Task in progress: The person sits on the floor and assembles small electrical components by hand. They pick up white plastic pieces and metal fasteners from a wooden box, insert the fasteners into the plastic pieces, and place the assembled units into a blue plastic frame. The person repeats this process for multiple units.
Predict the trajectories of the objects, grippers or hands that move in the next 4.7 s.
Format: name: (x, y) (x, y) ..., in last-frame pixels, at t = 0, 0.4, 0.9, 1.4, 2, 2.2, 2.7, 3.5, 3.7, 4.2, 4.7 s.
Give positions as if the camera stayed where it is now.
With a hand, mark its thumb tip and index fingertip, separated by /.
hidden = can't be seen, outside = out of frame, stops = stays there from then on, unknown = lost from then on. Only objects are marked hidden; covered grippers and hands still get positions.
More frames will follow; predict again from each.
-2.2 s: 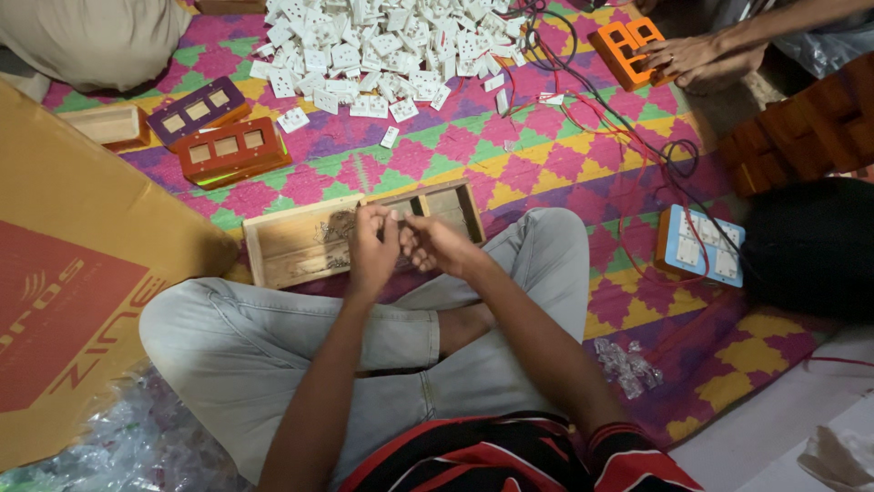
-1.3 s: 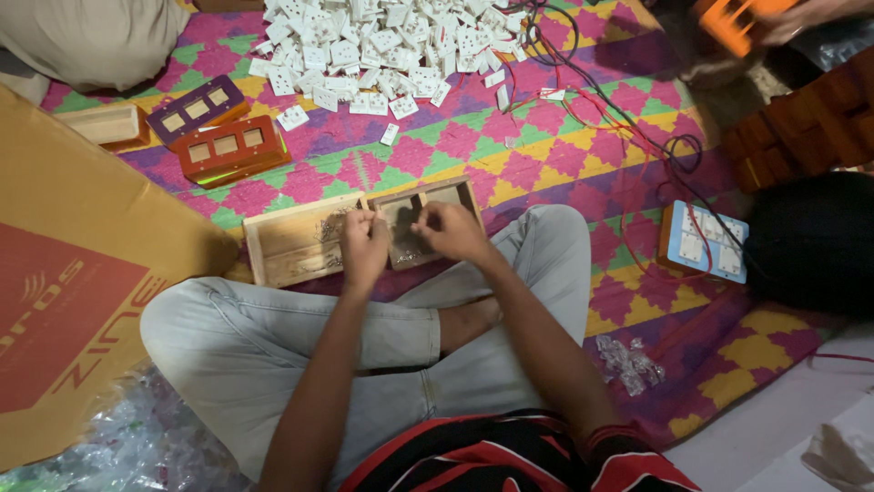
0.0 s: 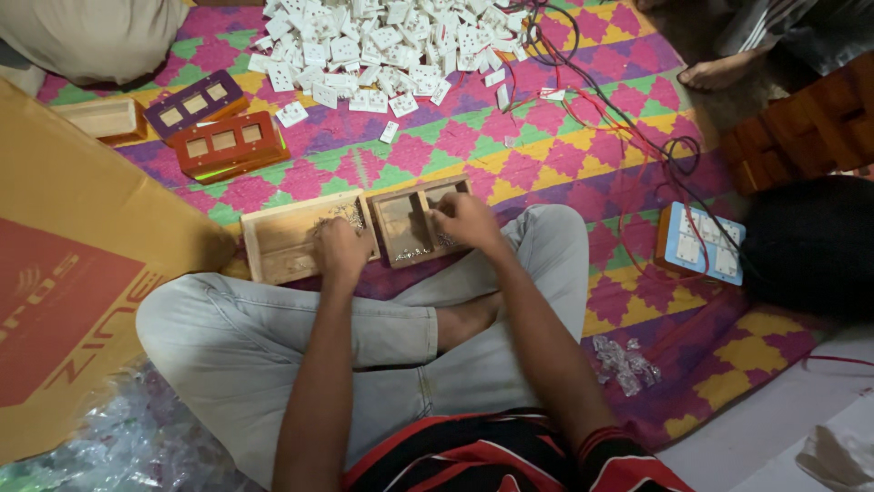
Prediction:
small metal screws: hidden (397, 212) (403, 211) (401, 210) (377, 221) (379, 223) (393, 211) hidden hidden hidden hidden
left hand: (364, 231)/(353, 233) (398, 217)/(391, 206) (404, 214)/(405, 208) (403, 212)/(400, 213) (368, 196)/(386, 206) (362, 201)/(389, 190) (391, 210)/(397, 203) (419, 230)/(412, 229) (408, 222)/(398, 214) (350, 249)/(343, 242) (338, 240)/(340, 238)
right hand: (429, 213)/(439, 212) (409, 209)/(415, 224) (412, 211)/(406, 213) (408, 208)/(413, 218) (384, 242)/(384, 232) (389, 228)/(390, 221) (400, 216)/(404, 209) (439, 188)/(448, 184) (453, 242)/(433, 275) (397, 414)/(393, 439) (365, 269)/(368, 307)

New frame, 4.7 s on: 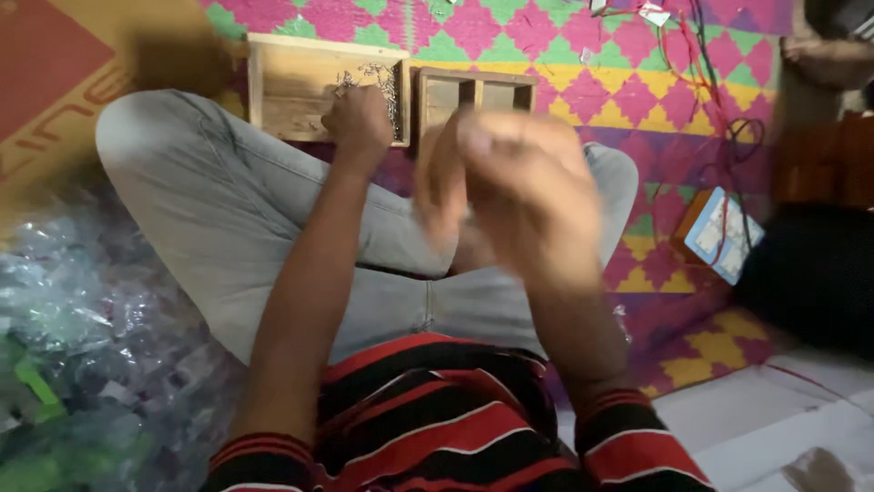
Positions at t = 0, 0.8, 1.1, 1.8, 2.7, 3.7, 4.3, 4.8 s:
small metal screws: hidden (430, 112) (465, 117) (470, 125) (468, 126) (434, 118) hidden hidden
small metal terminal pieces: hidden (476, 110) (476, 114) (474, 124) (463, 125) hidden hidden hidden
left hand: (374, 116)/(376, 113) (434, 108)/(429, 104) (468, 118)/(463, 118) (468, 129)/(476, 117) (463, 126)/(468, 120) (428, 81)/(458, 84) (469, 127)/(469, 123) (384, 135)/(370, 126)
right hand: (489, 171)/(462, 220) (476, 112)/(467, 131) (476, 109)/(465, 127) (478, 121)/(474, 135) (466, 124)/(455, 134) (435, 136)/(434, 134) (498, 137)/(503, 133) (499, 130)/(511, 132)

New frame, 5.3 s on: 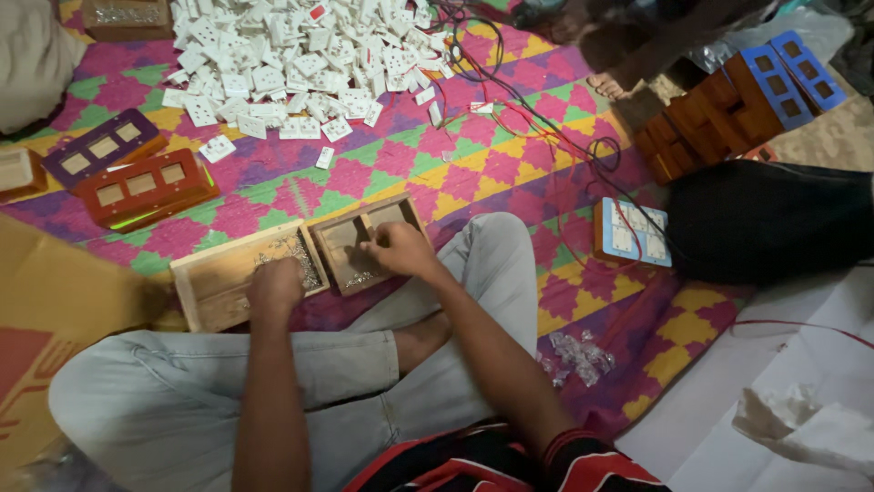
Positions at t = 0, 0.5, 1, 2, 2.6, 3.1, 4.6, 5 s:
small metal screws: hidden hidden (340, 236) (346, 238) (351, 238) (354, 241) (350, 248) (350, 255)
left hand: (298, 284)/(298, 278) (295, 251)/(290, 241) (335, 238)/(332, 231) (346, 238)/(342, 234) (351, 242)/(347, 234) (354, 246)/(349, 234) (343, 259)/(347, 247) (345, 258)/(340, 255)
right hand: (365, 246)/(380, 246) (356, 252)/(365, 250) (352, 240)/(349, 242) (357, 237)/(350, 239) (362, 237)/(358, 239) (364, 233)/(358, 242) (364, 245)/(358, 252) (362, 252)/(358, 255)

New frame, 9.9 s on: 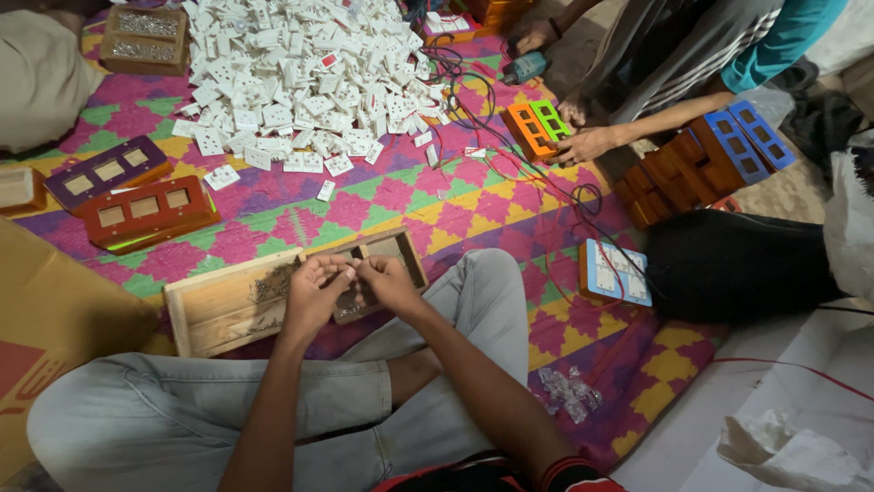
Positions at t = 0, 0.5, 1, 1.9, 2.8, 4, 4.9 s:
small metal terminal pieces: (356, 264) (351, 268) (351, 266) (356, 257) (353, 265) (355, 268) (372, 253)
left hand: (349, 272)/(344, 260) (343, 271)/(336, 260) (343, 270)/(336, 259) (350, 264)/(340, 250) (347, 280)/(345, 263) (343, 273)/(342, 267) (284, 272)/(339, 247)
right hand: (355, 261)/(354, 279) (356, 267)/(353, 268) (352, 267)/(359, 271) (356, 260)/(359, 269) (352, 268)/(358, 271) (357, 269)/(351, 274) (370, 253)/(370, 253)

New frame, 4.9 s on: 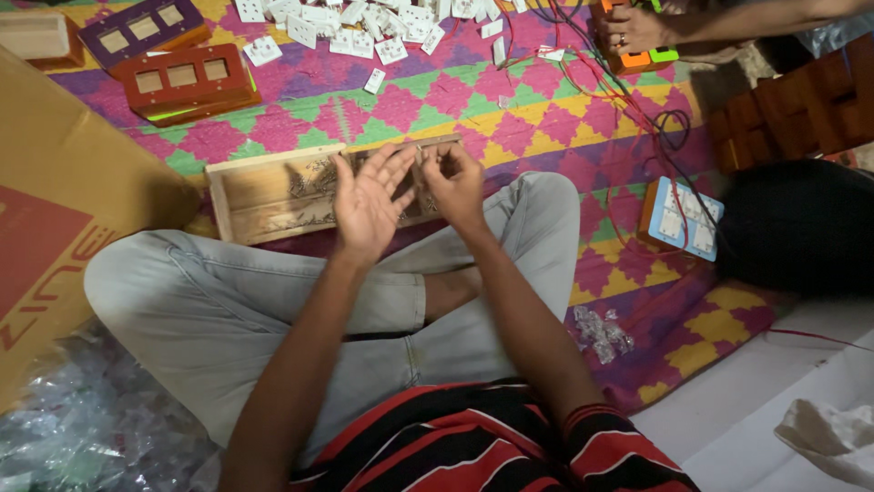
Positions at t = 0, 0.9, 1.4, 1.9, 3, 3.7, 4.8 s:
small metal terminal pieces: (429, 154) (399, 179) hidden hidden hidden hidden hidden
left hand: (333, 160)/(393, 142) (390, 172)/(395, 180) (387, 162)/(387, 196) (387, 155)/(387, 194) (425, 183)/(402, 190) (331, 202)/(297, 179) (338, 197)/(329, 191)
right hand: (426, 154)/(426, 154) (401, 189)/(403, 185) (398, 211)/(400, 203) (394, 205)/(398, 192) (433, 182)/(443, 181) (436, 169)/(447, 171) (423, 186)/(430, 185)

